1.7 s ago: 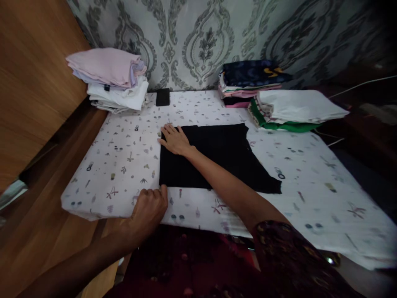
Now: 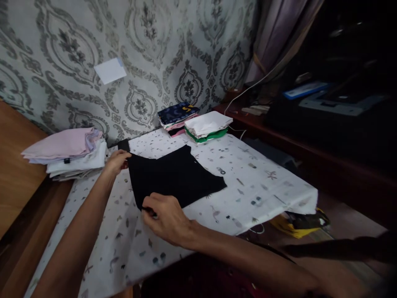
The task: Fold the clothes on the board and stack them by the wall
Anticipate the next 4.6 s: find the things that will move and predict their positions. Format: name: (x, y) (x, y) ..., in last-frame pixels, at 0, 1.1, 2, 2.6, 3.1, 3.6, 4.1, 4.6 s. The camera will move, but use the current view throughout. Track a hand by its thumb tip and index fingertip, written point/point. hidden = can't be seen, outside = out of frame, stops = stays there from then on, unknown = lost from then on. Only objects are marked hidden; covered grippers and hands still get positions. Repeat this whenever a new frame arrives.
black garment: (171, 177) (191, 176) (195, 181) (190, 178) (190, 178) (191, 167) (187, 168) (190, 165)
left hand: (132, 156)/(129, 154) (195, 141)/(191, 142) (193, 170)/(187, 160) (168, 153)/(165, 154) (174, 163)/(173, 165) (211, 184)/(208, 184) (215, 180)/(215, 182) (211, 174)/(210, 175)
right hand: (146, 211)/(145, 216) (226, 176)/(231, 179) (182, 152)/(180, 148) (180, 152)/(179, 147) (180, 153)/(178, 148) (210, 151)/(205, 150) (227, 180)/(224, 179) (226, 180)/(226, 179)

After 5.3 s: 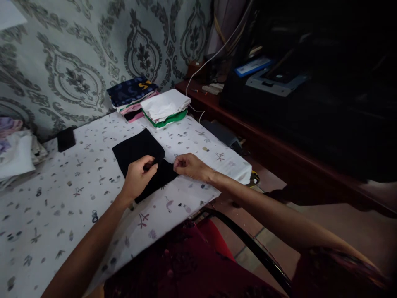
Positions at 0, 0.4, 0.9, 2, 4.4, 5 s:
black garment: (143, 155) (142, 152) (142, 156) (148, 165) (132, 90) (127, 92)
pink printed T-shirt: (6, 127) (6, 127) (6, 127) (6, 127) (6, 127) outside
left hand: (157, 164)/(157, 165) (154, 162)/(154, 163) (165, 169)/(167, 170) (132, 183)/(127, 181) (134, 95)/(127, 89) outside
right hand: (176, 170)/(176, 171) (176, 168)/(174, 168) (179, 170)/(172, 163) (134, 142)/(131, 137) (133, 93)/(136, 85) (127, 93)/(128, 91)

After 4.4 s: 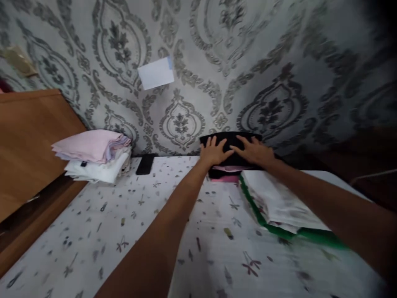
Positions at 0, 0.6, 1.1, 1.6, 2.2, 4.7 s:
pink printed T-shirt: (89, 144) (87, 143) (93, 144) outside outside (89, 292)
left hand: (232, 151)/(224, 140) (109, 150)/(104, 145) (80, 150)/(82, 152) unknown
right hand: (229, 147)/(237, 138) (228, 151)/(228, 146) (205, 231)/(206, 225) outside/(180, 292) outside unknown

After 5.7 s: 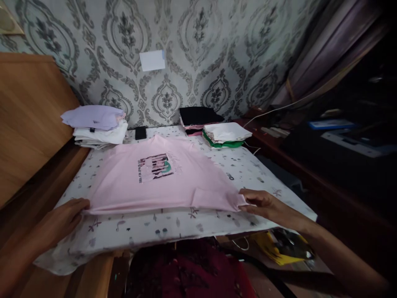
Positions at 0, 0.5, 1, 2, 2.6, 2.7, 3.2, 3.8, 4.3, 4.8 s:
pink printed T-shirt: (158, 170) (159, 176) (163, 178) (162, 180) (165, 177) (164, 178) (162, 174) stops
left hand: (82, 211)/(91, 209) (76, 223)/(86, 220) (155, 156)/(155, 161) (195, 136)/(198, 136) (202, 144)/(204, 143) (202, 145)/(205, 143) (206, 185)/(206, 172) (150, 162)/(149, 155) (107, 154)/(108, 153) (115, 150)/(117, 151)

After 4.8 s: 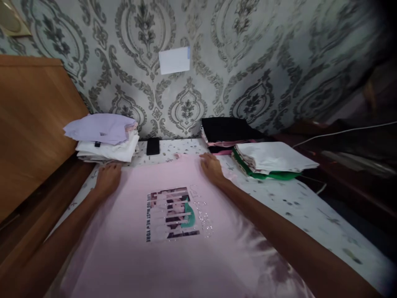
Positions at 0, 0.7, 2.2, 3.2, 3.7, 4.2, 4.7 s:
pink printed T-shirt: (174, 215) (176, 215) (176, 216) (175, 213) (175, 213) (173, 222) (172, 228)
left hand: (120, 171)/(122, 172) (184, 153)/(180, 151) (179, 152)/(183, 153) (141, 174)/(140, 168) (109, 221)/(113, 205) outside outside
right hand: (203, 161)/(199, 156) (212, 158)/(212, 157) (205, 152)/(203, 150) (203, 168)/(201, 162) (192, 218)/(185, 204) outside outside

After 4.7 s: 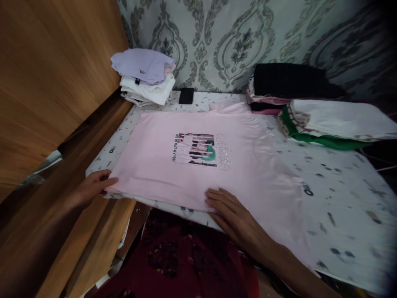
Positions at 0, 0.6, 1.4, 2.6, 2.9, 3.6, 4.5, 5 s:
pink printed T-shirt: (198, 152) (201, 153) (201, 153) (197, 156) (198, 150) (196, 157) (193, 161) (198, 163)
left hand: (120, 177)/(110, 182) (142, 167)/(139, 159) (180, 138)/(181, 128) (156, 111)/(154, 114) (154, 110)/(152, 115) (145, 124)/(148, 124) (141, 131)/(144, 132) (175, 133)/(172, 125)
right hand: (212, 213)/(203, 205) (208, 206)/(198, 200) (208, 140)/(206, 132) (238, 97)/(239, 97) (267, 96)/(265, 90) (278, 147)/(264, 144) (274, 156)/(268, 160) (244, 132)/(246, 125)

